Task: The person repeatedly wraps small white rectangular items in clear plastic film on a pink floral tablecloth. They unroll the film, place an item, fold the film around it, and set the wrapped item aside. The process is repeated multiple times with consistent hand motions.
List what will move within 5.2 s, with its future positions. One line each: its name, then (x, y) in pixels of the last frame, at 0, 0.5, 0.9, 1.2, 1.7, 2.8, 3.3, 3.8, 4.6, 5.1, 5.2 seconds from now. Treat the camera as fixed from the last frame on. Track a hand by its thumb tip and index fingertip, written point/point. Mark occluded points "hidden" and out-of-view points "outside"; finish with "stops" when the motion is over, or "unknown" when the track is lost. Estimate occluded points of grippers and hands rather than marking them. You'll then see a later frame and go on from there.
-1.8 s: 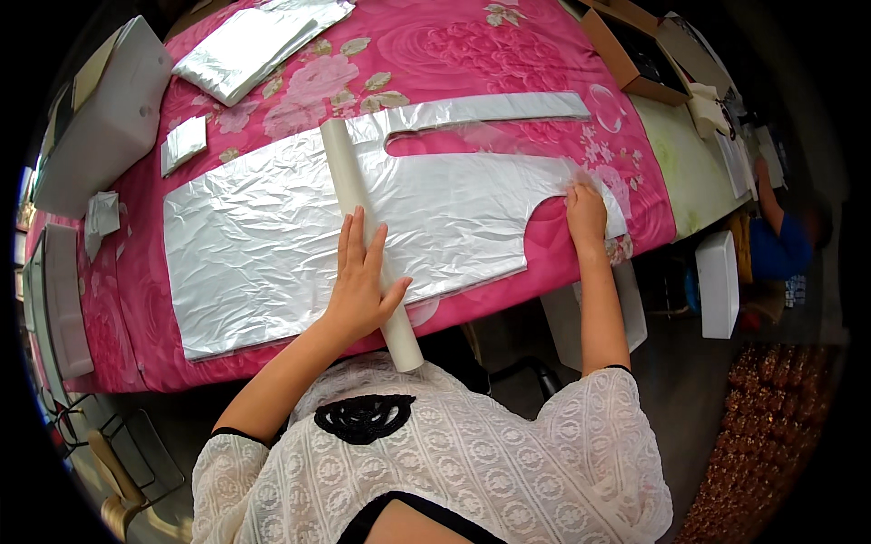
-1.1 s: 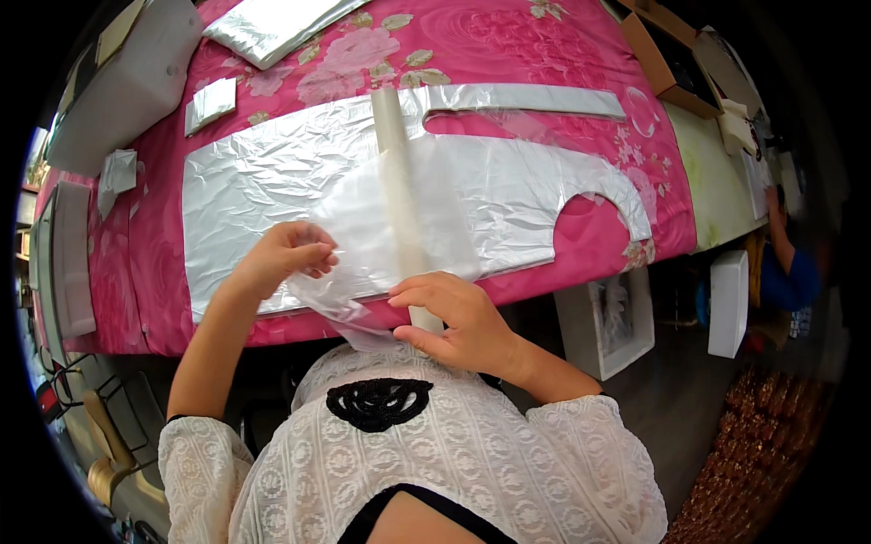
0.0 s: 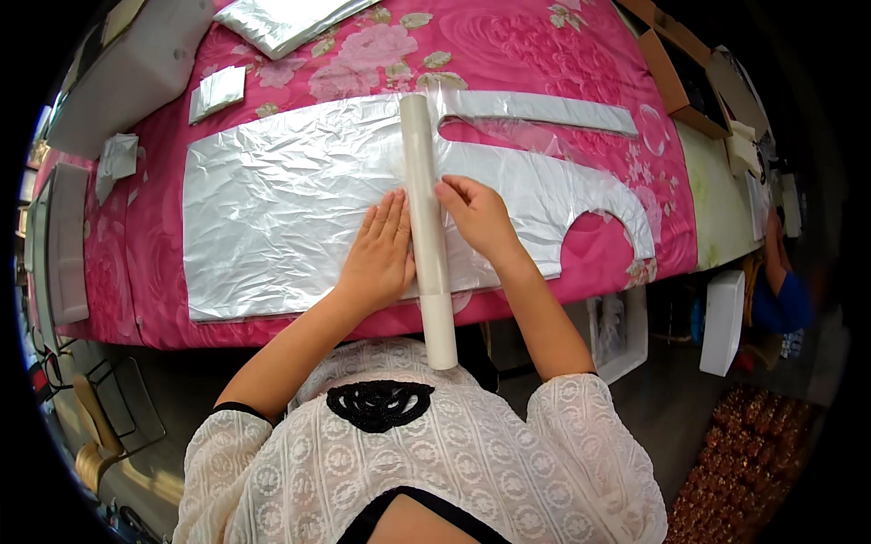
cream plastic tube: (427, 228) (427, 228) (427, 228) (427, 228) (392, 234) (229, 252) (270, 249) (303, 266) (310, 305) (334, 341) (347, 311)
thin translucent plastic apron: (333, 207) (316, 207) (315, 206) (297, 214) (300, 218) (221, 226) (262, 209) (305, 243) (324, 262) (424, 191) (400, 200)
left hand: (408, 250)/(405, 201) (411, 249)/(408, 203) (414, 248)/(414, 202) (409, 247)/(406, 200) (328, 250)/(308, 199) (262, 355)/(253, 326) (247, 354)/(312, 336) (293, 336)/(311, 323) (290, 382)/(318, 362) (283, 399)/(291, 369) (288, 360)/(296, 323)
right hand: (438, 185)/(438, 185) (343, 88)/(361, 70) (211, 287)/(197, 239) (312, 269)/(290, 236) (363, 288)/(348, 249) (207, 242)/(236, 179) (241, 208)/(250, 178) (288, 208)/(302, 195) (367, 161)/(372, 165) (483, 105)/(479, 109) (436, 113)/(435, 119)

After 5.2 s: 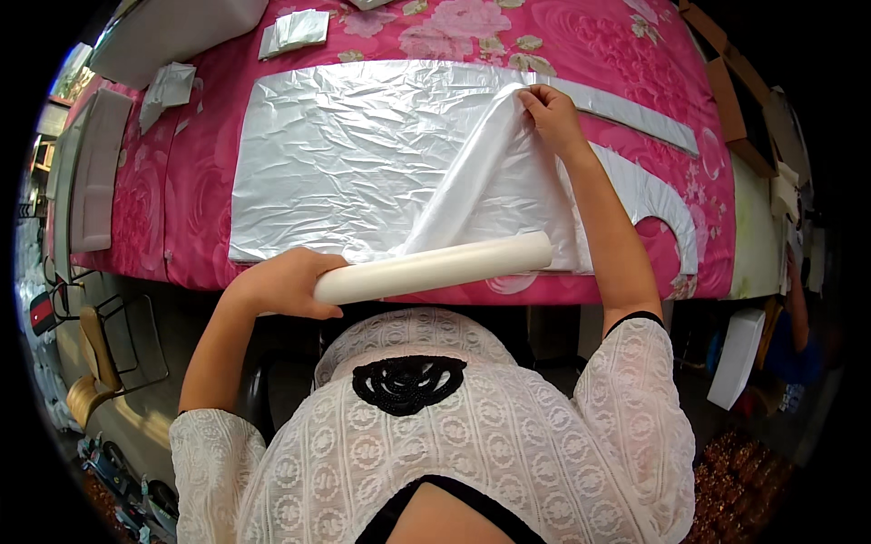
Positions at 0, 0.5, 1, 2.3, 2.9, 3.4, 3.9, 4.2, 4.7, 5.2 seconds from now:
cream plastic tube: (404, 273) (428, 204) (438, 205) (449, 96) stops
thin translucent plastic apron: (470, 171) (447, 167) (445, 172) (437, 201) (436, 200) (438, 169) (438, 167) (442, 175) (434, 187) (444, 184)
left hand: (335, 316)/(349, 278) (429, 309)/(450, 251) (432, 310)/(456, 256) (415, 305)/(434, 289) (413, 259)/(432, 210) (441, 232)/(438, 178) (423, 219)/(436, 171) (420, 216)/(439, 189) (420, 209)/(405, 176) (461, 228)/(439, 160)
right hand: (520, 93)/(516, 99) (472, 83)/(471, 86) (461, 219)/(447, 187) (463, 256)/(433, 237) (455, 230)/(449, 216) (451, 188)/(458, 195) (466, 190)/(444, 164) (470, 199)/(449, 181) (454, 193)/(460, 205) (452, 185)/(465, 203)

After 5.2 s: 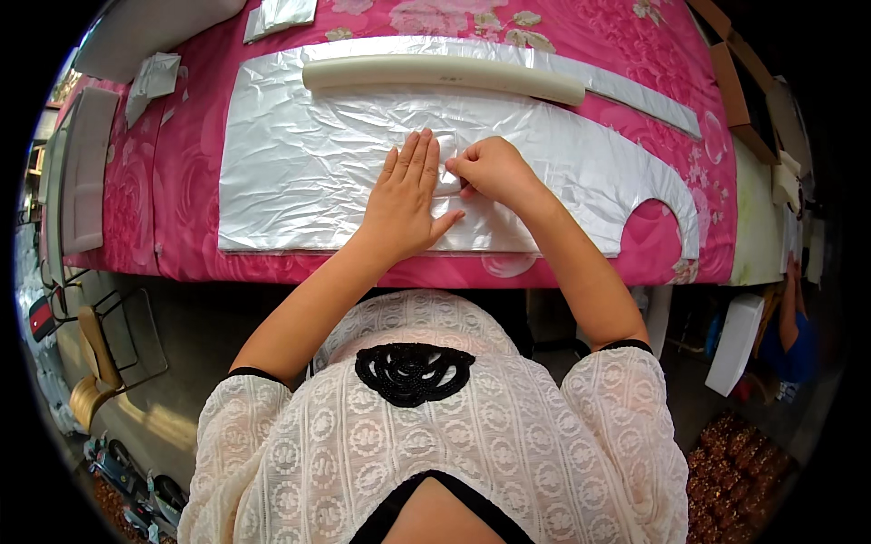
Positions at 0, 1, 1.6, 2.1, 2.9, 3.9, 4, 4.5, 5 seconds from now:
cream plastic tube: (445, 72) (445, 72) (445, 72) (445, 72) (445, 72) (462, 149) (447, 168) (495, 182) (517, 178)
thin translucent plastic apron: (438, 163) (323, 276) (307, 15) (309, 7) hidden hidden hidden hidden hidden
thin translucent plastic apron: hidden hidden hidden hidden hidden (413, 143) (413, 143) (494, 166) (444, 173)
small stack of folded white aprons: (280, 18) (280, 18) (280, 21) outside (283, 18) (184, 99) stops
left hand: (456, 208)/(432, 139) (326, 278)/(325, 272) (263, 29)/(241, 38) outside (295, 22)/(282, 10) (377, 172)/(359, 110) (438, 208)/(421, 132) (516, 216)/(520, 157) (461, 193)/(465, 195)
right hand: (446, 164)/(460, 182) (337, 269)/(331, 255) (318, 19)/(327, 24) (307, 18)/(320, 10) (318, 47)/(315, 14) (473, 185)/(490, 147) (473, 196)/(486, 158) (679, 209)/(685, 201) (476, 283)/(489, 258)

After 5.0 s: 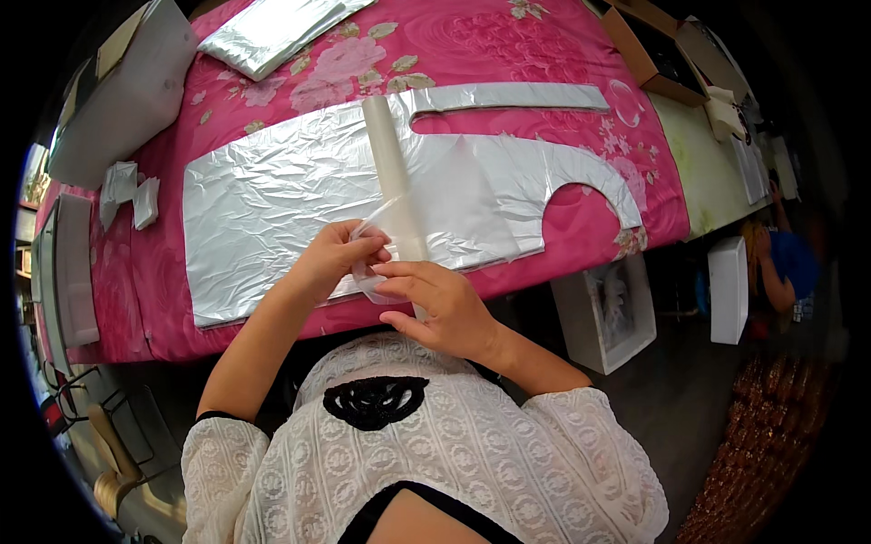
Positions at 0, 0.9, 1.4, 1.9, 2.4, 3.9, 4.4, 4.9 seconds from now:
cream plastic tube: (399, 211) (417, 224) (416, 222) (416, 222) (416, 222) (204, 263) (254, 210) (247, 203)
thin translucent plastic apron: (361, 224) (313, 217) (315, 210) (310, 214) (303, 213) (203, 214) (254, 154) (245, 169)
left hand: (372, 238)/(378, 238) (363, 219)/(362, 177) (394, 231)/(387, 185) (400, 229)/(391, 187) (397, 234)/(391, 188) (219, 357)/(247, 310) (295, 316)/(291, 285) (292, 299)/(280, 275)
right hand: (393, 310)/(396, 285) (431, 332)/(452, 324) (406, 137)/(409, 157) (481, 42)/(462, 36) (223, 296)/(211, 261) (175, 233)/(185, 216) (216, 214)/(226, 186) (263, 260)/(265, 238)

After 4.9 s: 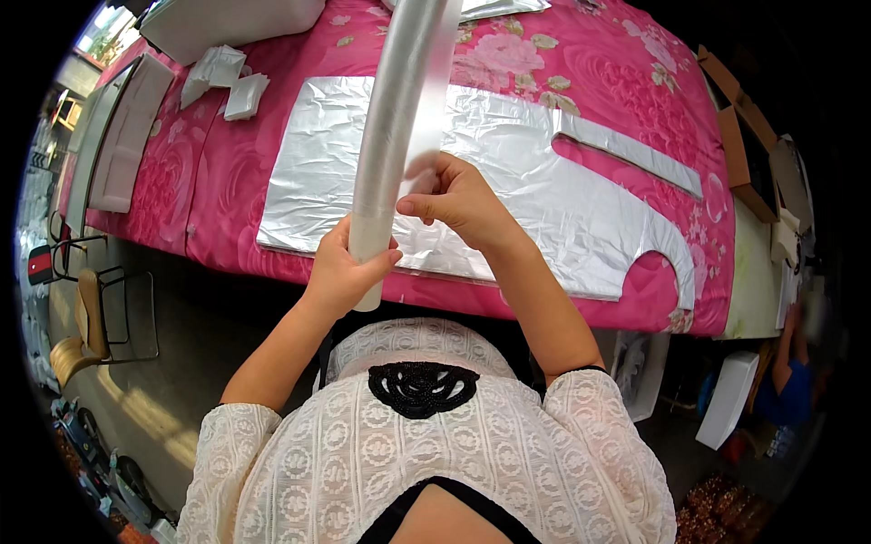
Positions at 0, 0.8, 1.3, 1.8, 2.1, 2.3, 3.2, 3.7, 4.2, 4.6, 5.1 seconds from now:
cream plastic tube: (382, 143) (400, 198) (392, 247) (394, 252) (386, 283) (389, 302) (467, 216) (589, 168) (475, 135) (485, 119) (485, 119)
thin translucent plastic apron: (393, 109) (412, 177) (406, 228) (417, 224) (523, 171) (553, 178) (475, 178) (469, 184) (462, 200) (464, 203) (463, 220)
left hand: (400, 256)/(389, 227) (383, 249)/(382, 260) (369, 303)/(364, 297) (365, 312)/(365, 308) (341, 337)/(346, 330) (305, 343)/(321, 327) (445, 309)/(462, 247) (452, 312)/(468, 253) (455, 307)/(476, 269) (439, 306)/(452, 288) (435, 278)/(462, 228)
right hand: (395, 206)/(398, 185) (406, 292)/(406, 264) (443, 161)/(446, 146) (477, 142)/(482, 150) (586, 131)/(585, 137) (618, 137)/(616, 142) (511, 132)/(521, 113) (579, 185)/(588, 154) (484, 147)/(470, 118) (483, 251)/(456, 231) (474, 238)/(465, 222)

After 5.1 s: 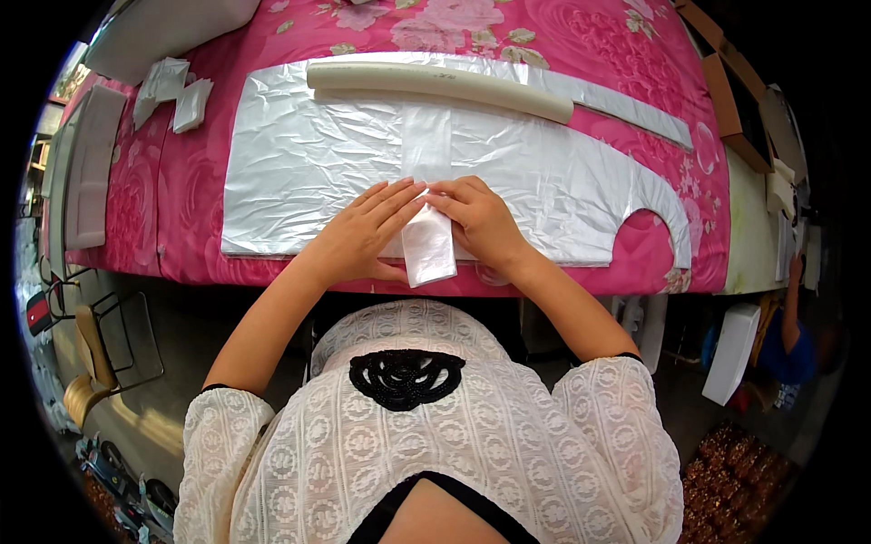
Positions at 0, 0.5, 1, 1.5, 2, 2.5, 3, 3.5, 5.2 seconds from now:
thin translucent plastic apron: (427, 197) (424, 144) (422, 145) (428, 200) (404, 169) (416, 176) (348, 258) (293, 305) (193, 177)
thin translucent plastic apron: hidden hidden hidden hidden hidden hidden (387, 165) (387, 165) (482, 177)
left hand: (406, 263)/(427, 206) (402, 176)/(393, 137) (424, 202)/(424, 152) (403, 222)/(424, 200) (405, 189)/(378, 159) (448, 226)/(416, 154) (384, 250)/(388, 246) (334, 306)/(338, 304) (528, 233)/(520, 193)
right hand: (443, 214)/(431, 198) (436, 167)/(446, 181) (440, 179)/(429, 138) (456, 201)/(432, 195) (434, 175)/(446, 186) (432, 188)/(451, 190) (398, 182)/(396, 143) (313, 292)/(310, 270) (534, 227)/(552, 225)

